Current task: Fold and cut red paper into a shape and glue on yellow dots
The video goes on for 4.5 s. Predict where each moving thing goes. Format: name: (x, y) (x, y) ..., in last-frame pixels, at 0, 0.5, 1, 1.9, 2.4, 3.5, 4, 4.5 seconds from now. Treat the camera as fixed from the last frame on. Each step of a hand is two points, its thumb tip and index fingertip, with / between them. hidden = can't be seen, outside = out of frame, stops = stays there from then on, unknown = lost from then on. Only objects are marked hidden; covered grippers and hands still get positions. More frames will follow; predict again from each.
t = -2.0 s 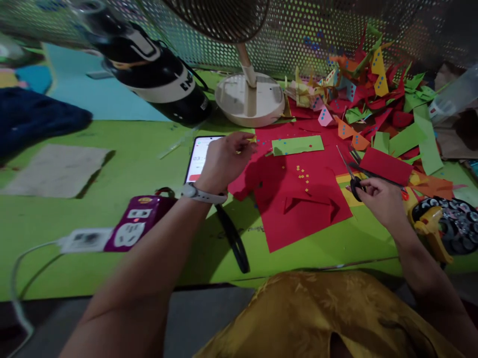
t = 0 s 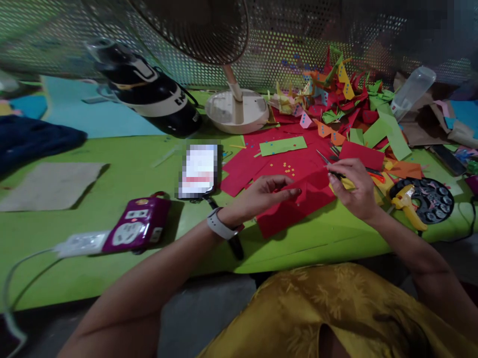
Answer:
folded red paper shape: (310, 189) (302, 191) (302, 198) (296, 200) (299, 199) stops
yellow hot glue gun: (407, 203) (407, 203) (407, 203) (406, 201) (407, 199) (329, 194) (320, 201) (321, 201)
left hand: (302, 195)/(299, 195) (290, 185)/(292, 173) (290, 201)/(284, 203) (289, 205)/(279, 199) (288, 210)/(282, 197) (288, 210)/(278, 201) (289, 209)/(282, 204) (289, 210)/(282, 205)
right hand: (329, 177)/(321, 170) (320, 182)/(323, 186) (321, 186)/(323, 189) (404, 209)/(407, 194) (407, 210)/(409, 200) (321, 208)/(322, 205) (311, 220)/(320, 211) (311, 221)/(320, 213)

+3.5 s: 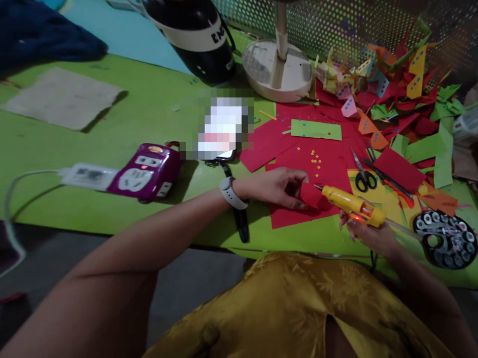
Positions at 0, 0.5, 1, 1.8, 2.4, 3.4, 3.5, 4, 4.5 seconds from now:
yellow hot glue gun: (356, 207) (342, 209) (342, 209) (339, 209) (339, 209) (339, 209) (343, 211) (390, 217) (436, 233)
right hand: (343, 221)/(342, 215) (330, 231)/(339, 221) (329, 231)/(339, 223) (327, 228)/(338, 224) (328, 227)/(340, 225) (328, 227)/(342, 226) (332, 229)/(342, 228) (371, 227)/(385, 220) (417, 238)/(428, 236)

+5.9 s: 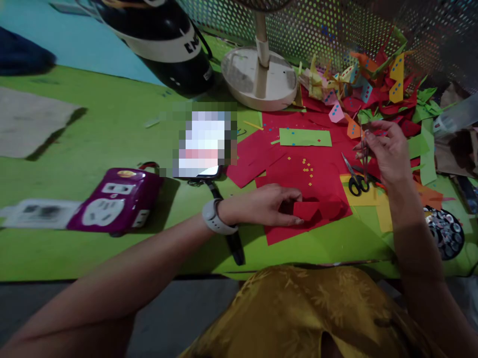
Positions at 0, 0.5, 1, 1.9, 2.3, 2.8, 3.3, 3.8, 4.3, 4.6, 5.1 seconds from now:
metal tweezers: (365, 154) (360, 156) (360, 150) (342, 151) (337, 156) (336, 157) (335, 158) (336, 157) (337, 156) (337, 156) (352, 152)
tiny yellow paper dot: hidden hidden hidden hidden hidden hidden hidden (305, 168) (306, 166) (306, 166) (316, 162)
right hand: (365, 131)/(373, 124) (352, 163)/(346, 136) (345, 143)/(339, 154) (333, 150)/(335, 156) (325, 154)/(328, 155) (321, 158)/(325, 157) (319, 160)/(323, 160) (320, 158)/(325, 158) (325, 152)/(328, 156) (324, 152)/(328, 156) (341, 146)/(341, 151)

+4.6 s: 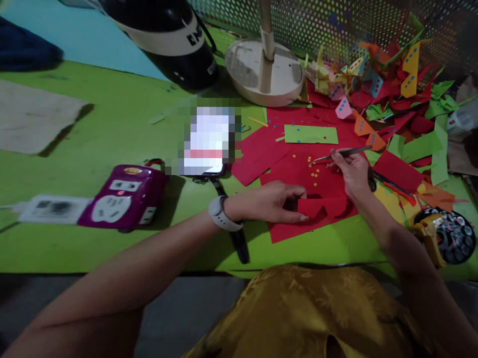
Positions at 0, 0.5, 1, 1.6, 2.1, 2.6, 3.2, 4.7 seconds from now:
metal tweezers: (344, 154) (360, 151) (344, 183) (344, 184) (345, 186) (346, 186) (342, 185) (340, 185)
tiny yellow paper dot: (311, 164) (322, 161) (304, 198) stops
left hand: (311, 220)/(301, 211) (311, 218)/(298, 210) (310, 216)/(297, 209) (311, 216)/(297, 209) (310, 217)/(298, 210) (304, 210)/(296, 207) (300, 207)/(296, 209) (301, 208)/(297, 209)
right hand: (331, 150)/(334, 154) (349, 144)/(349, 150) (328, 182)/(332, 184) (326, 184)/(329, 187) (327, 184)/(332, 187) (329, 185)/(332, 186) (327, 182)/(331, 185) (324, 184)/(329, 186)

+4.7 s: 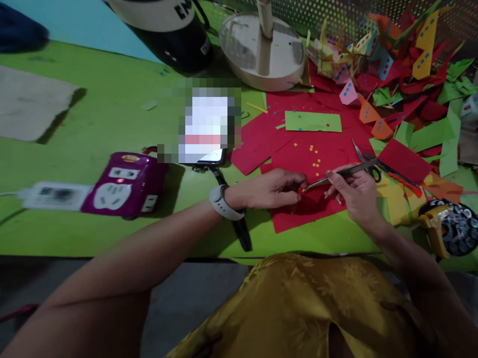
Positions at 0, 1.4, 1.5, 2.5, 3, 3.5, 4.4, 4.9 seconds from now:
folded red paper shape: (318, 196) (323, 192) (323, 192) (323, 191) (323, 190) (321, 188) stops
yellow hot glue gun: (432, 228) hidden hidden hidden (439, 222) (432, 203) (346, 202) (345, 203)
metal tweezers: (344, 174) (372, 210) stops
right hand: (326, 174)/(331, 176) (409, 213)/(414, 213) (420, 217)/(424, 215) unknown

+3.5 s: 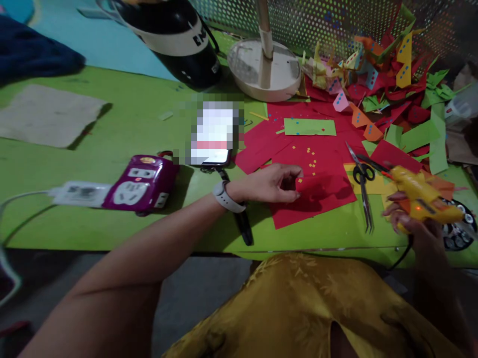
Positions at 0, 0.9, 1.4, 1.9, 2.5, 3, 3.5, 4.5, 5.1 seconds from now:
yellow hot glue gun: (420, 195) (341, 198) (341, 199) (339, 199) (344, 210) (430, 214) (430, 215) stops
metal tweezers: (366, 205) (366, 205) (366, 205) (366, 205) (366, 205) (366, 205) (366, 205) (385, 199) (377, 200)
right hand: (398, 213)/(396, 201) (328, 211)/(335, 212) (329, 211)/(338, 212) (327, 210)/(337, 213) (341, 217)/(344, 211) (418, 218)/(432, 219) unknown

